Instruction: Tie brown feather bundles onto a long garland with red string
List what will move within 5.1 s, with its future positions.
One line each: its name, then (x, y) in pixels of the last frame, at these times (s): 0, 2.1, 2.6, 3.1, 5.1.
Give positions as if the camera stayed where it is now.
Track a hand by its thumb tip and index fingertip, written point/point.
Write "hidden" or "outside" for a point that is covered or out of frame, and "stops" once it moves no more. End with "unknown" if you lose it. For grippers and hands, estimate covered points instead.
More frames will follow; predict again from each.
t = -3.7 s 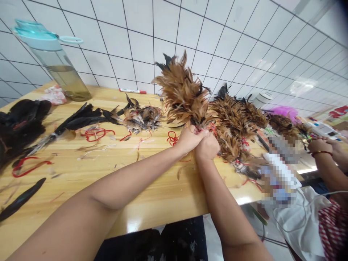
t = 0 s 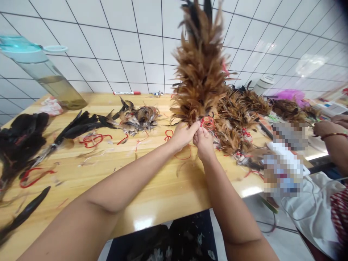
brown feather garland: (200, 69) (188, 74) (183, 69) (198, 75) hidden
red binding string: (173, 139) (179, 147) (178, 146) (179, 146) (185, 145)
left hand: (200, 122)/(201, 128) (198, 124)/(195, 126) (198, 129)/(196, 130) (200, 135)/(190, 140) (219, 112)/(220, 110)

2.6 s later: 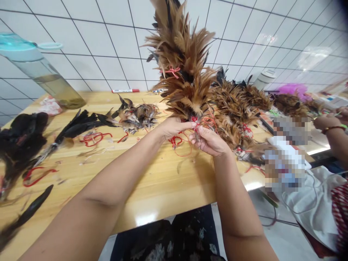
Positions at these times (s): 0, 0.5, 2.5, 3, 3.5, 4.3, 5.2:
brown feather garland: (182, 64) (197, 69) hidden (179, 84) (175, 84) (193, 78) (214, 72)
left hand: (198, 125)/(196, 127) (200, 131)/(190, 136) (220, 107)/(220, 105) (186, 123)/(191, 125) (185, 121)/(190, 122) (189, 108)/(192, 95) (199, 128)/(199, 132)

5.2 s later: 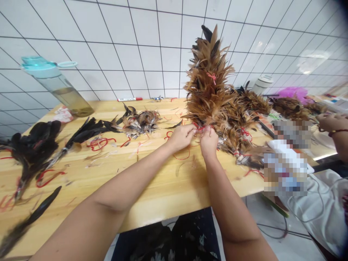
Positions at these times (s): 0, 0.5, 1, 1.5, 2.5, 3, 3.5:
brown feather garland: (208, 81) (205, 84) (188, 87) (172, 98) (179, 84) (176, 90) (167, 81)
left hand: (196, 132)/(196, 136) (195, 133)/(199, 136) (202, 129)/(200, 132) (200, 127)/(195, 129) (194, 131)/(192, 130) (197, 130)/(198, 127) (196, 125)/(194, 126)
right hand: (208, 126)/(201, 132) (208, 128)/(202, 130) (202, 129)/(199, 132) (196, 129)/(196, 132) (190, 130)/(192, 138) (199, 131)/(197, 133) (193, 132)/(191, 132)

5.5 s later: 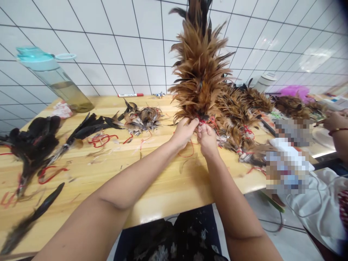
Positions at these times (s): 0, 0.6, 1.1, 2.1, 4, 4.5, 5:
brown feather garland: (200, 65) (202, 60) (184, 67) (175, 79) (194, 81) (176, 85) (166, 95)
right hand: (201, 122)/(200, 131) (202, 121)/(202, 129) (206, 125)/(200, 127) (194, 129)/(193, 129) unknown

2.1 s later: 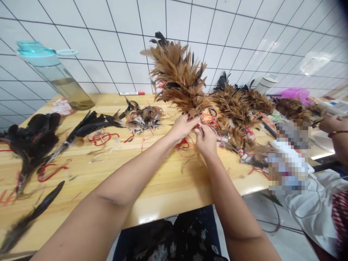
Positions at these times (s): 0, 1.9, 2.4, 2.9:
brown feather garland: (178, 78) (198, 81) (180, 85) (169, 95)
red binding string: (184, 146) (190, 150) stops
left hand: (202, 118)/(200, 118) (205, 124)/(204, 129) stops

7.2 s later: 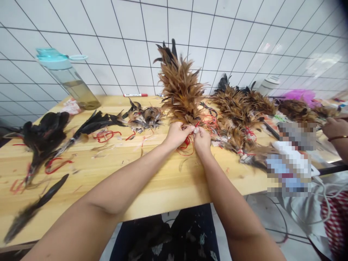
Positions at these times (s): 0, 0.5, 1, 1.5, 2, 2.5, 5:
brown feather garland: (181, 87) (178, 84) (172, 87) (187, 81) (188, 79) (169, 91) (198, 67)
left hand: (195, 128)/(193, 129) (194, 126)/(191, 128) (194, 125)/(193, 129) (189, 127)/(190, 123) (194, 131)/(193, 133) (198, 126)/(197, 132) (191, 128)/(191, 128)
right hand: (195, 128)/(193, 134) (194, 129)/(190, 129) (192, 128)/(189, 132) (200, 126)/(196, 131) (201, 126)/(197, 130) (197, 126)/(195, 128) (200, 121)/(200, 130)

